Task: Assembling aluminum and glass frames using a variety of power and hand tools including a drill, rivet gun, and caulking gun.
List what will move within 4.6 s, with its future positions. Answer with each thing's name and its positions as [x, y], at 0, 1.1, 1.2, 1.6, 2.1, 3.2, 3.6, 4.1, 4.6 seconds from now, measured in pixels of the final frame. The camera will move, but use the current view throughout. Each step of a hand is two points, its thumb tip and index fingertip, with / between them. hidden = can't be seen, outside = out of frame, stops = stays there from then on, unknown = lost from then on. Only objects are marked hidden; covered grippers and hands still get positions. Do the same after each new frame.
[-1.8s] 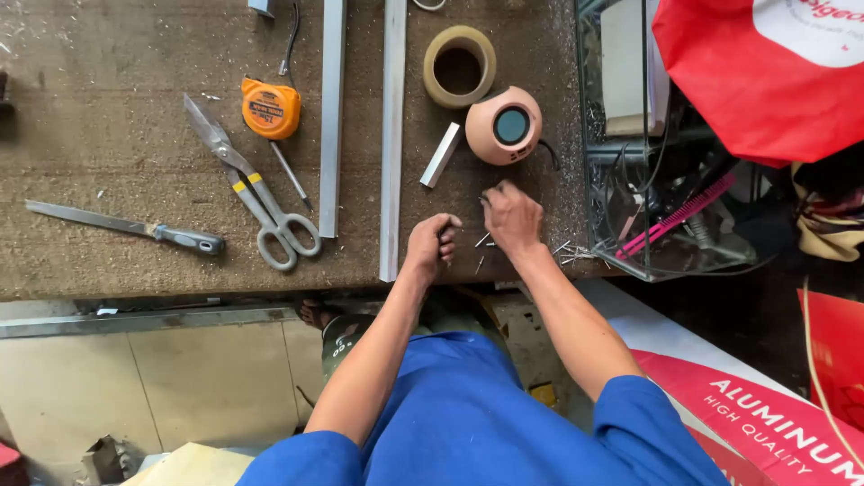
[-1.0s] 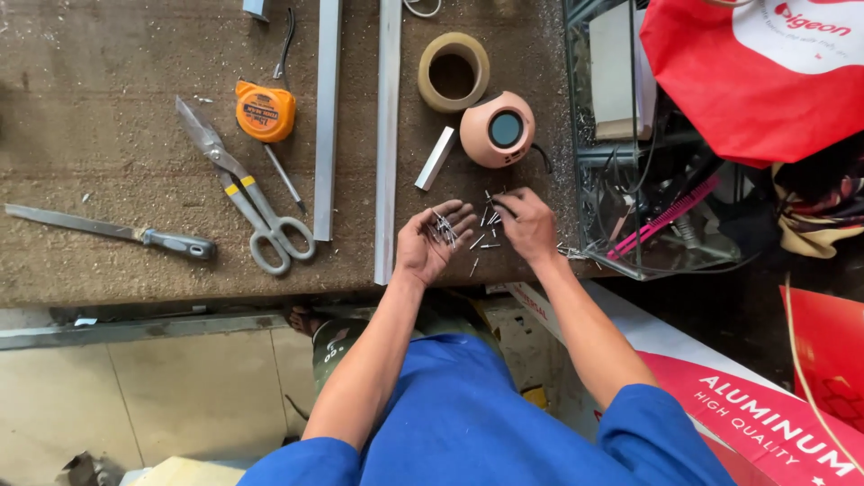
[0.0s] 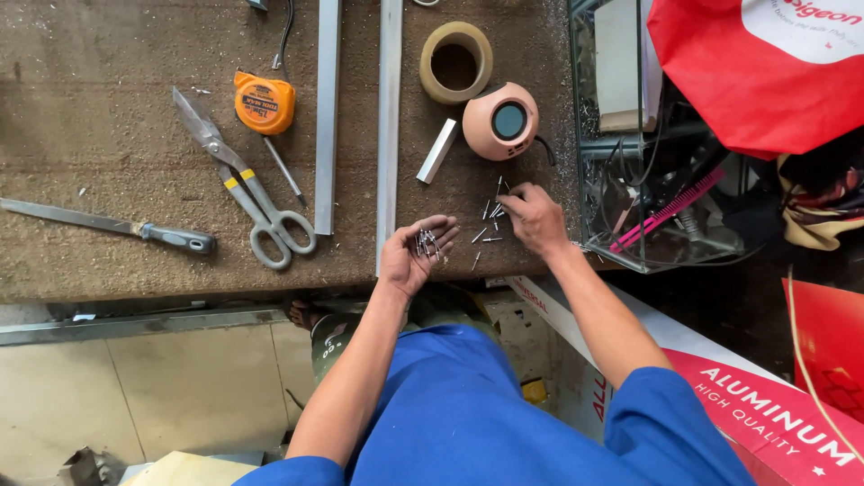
bunch of silver blind rivets: [428, 244] [433, 239] [424, 234] [421, 252] [449, 256] [437, 262] [456, 267] [472, 253] [468, 264]
left hand: [418, 226]/[445, 217] [426, 217]/[444, 213] [417, 216]/[434, 211] [415, 231]/[434, 227] [445, 234]/[462, 238] [435, 235]/[451, 244] [457, 240]/[473, 252] [474, 226]/[493, 234] [472, 238]/[487, 247]
right hand: [503, 206]/[501, 203] [480, 224]/[476, 217] [480, 239]/[472, 235] [483, 263]/[479, 264] [506, 253]/[508, 253] [565, 248]/[568, 251] [569, 244]/[572, 250] [501, 257]/[500, 244] [572, 263]/[580, 262]

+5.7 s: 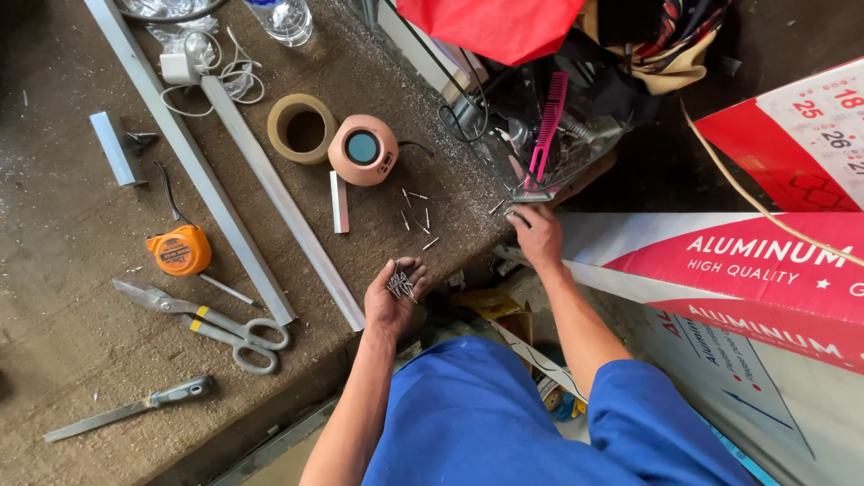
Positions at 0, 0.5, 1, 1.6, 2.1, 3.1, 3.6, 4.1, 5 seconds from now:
bunch of silver blind rivets: [400, 286] [408, 286] [433, 272] [426, 276] [438, 265] [408, 267] [385, 257] [404, 278] [405, 284]
left hand: [391, 262]/[409, 259] [398, 262]/[417, 260] [424, 247]/[441, 244] [416, 253]/[433, 252] [427, 242]/[441, 241] [404, 245]/[408, 247] [376, 238]/[391, 244] [398, 252]/[408, 255] [395, 258]/[414, 260]
right hand: [505, 217]/[509, 208] [505, 218]/[510, 209] [439, 269]/[440, 264] [517, 217]/[520, 210] [458, 260]/[460, 254] [516, 208]/[511, 171] unknown

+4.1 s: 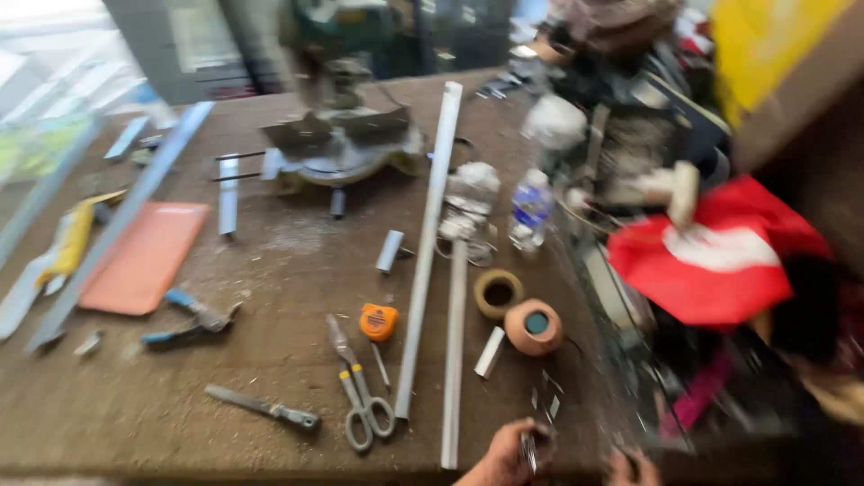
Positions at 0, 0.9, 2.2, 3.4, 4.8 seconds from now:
bunch of silver blind rivets: [529, 448] [526, 455] [513, 450] [499, 457] [497, 466]
left hand: [535, 422]/[544, 430] [528, 427]/[543, 440] [516, 424]/[529, 434] [499, 430]/[513, 438] [498, 438]/[512, 447]
right hand: [633, 445]/[622, 440] [719, 467]/[733, 465] [717, 459]/[742, 463] [653, 448]/[686, 448] [629, 449]/[633, 438]

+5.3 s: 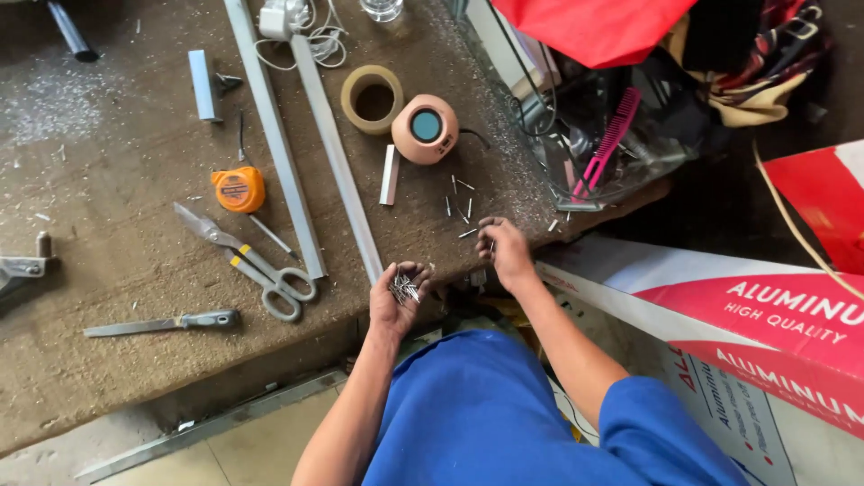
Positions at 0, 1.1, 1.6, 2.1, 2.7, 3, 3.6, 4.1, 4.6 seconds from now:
bunch of silver blind rivets: [404, 288] [386, 304] [383, 309] [383, 306] [369, 303] [364, 304] [384, 274] [396, 245] [318, 280]
left hand: [394, 264]/[412, 264] [370, 288]/[384, 283] [366, 294]/[379, 288] [367, 291]/[379, 285] [353, 289]/[364, 282] [347, 288]/[359, 281] [370, 251]/[387, 245] [380, 207]/[407, 187] [289, 242]/[312, 199]
right hand: [485, 230]/[482, 222] [535, 134]/[532, 120] [554, 160]/[571, 156] [540, 139]/[539, 142] [537, 160]/[530, 140] [527, 153]/[531, 142] [601, 119]/[597, 117] [388, 265]/[374, 246] [315, 293]/[284, 280]

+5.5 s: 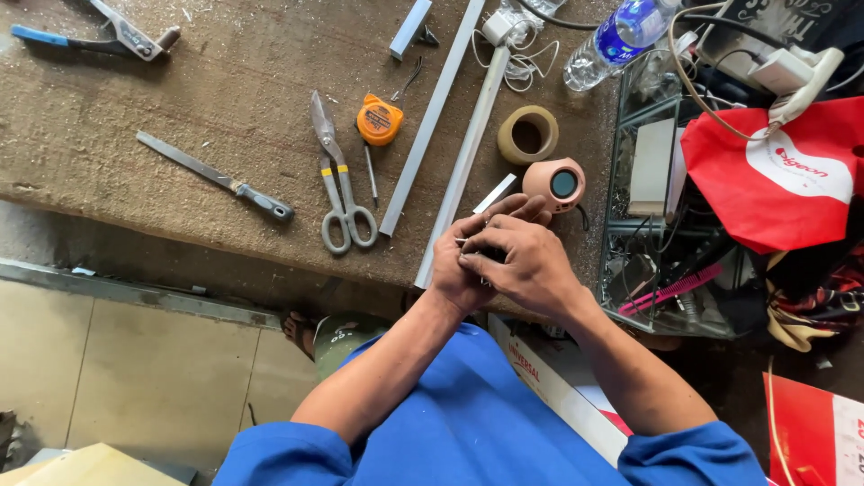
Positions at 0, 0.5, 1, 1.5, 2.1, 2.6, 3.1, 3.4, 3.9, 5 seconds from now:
bunch of silver blind rivets: [481, 257] [482, 244] [459, 215] [385, 223] [222, 300] [67, 158] [59, 130] stops
left hand: [480, 211]/[522, 190] [472, 211]/[510, 192] [443, 205]/[471, 191] [359, 193]/[374, 171] [201, 278]/[202, 272] [3, 154]/[31, 145] [185, 383]/[186, 389] [153, 415]/[139, 431] [142, 374]/[151, 362] [379, 242]/[350, 224]
right hand: [457, 256]/[461, 248] [513, 252]/[507, 236] [451, 250]/[448, 238] [534, 204]/[526, 194] [453, 307]/[459, 293] unknown

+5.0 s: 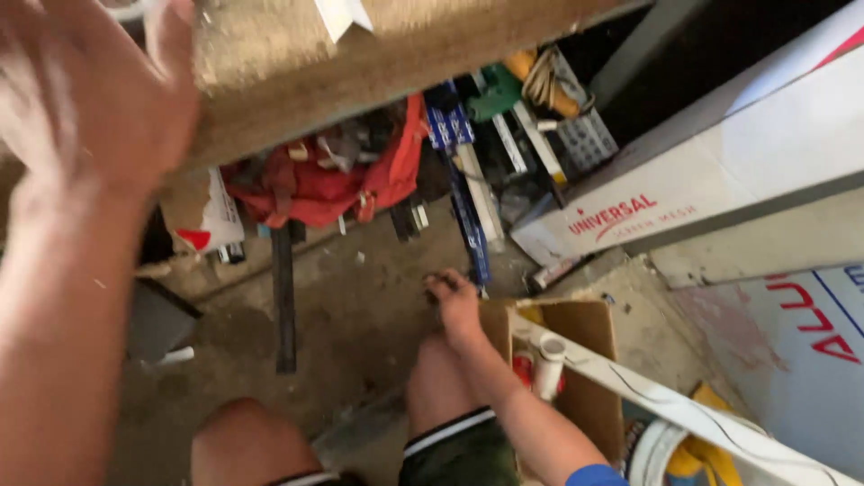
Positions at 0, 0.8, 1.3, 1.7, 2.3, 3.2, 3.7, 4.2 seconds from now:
green corded electric drill: [495, 92] [498, 97] [619, 8] hidden hidden hidden hidden hidden
right hand: [428, 280]/[430, 285] [512, 93]/[511, 96] [603, 188]/[604, 194] outside unknown

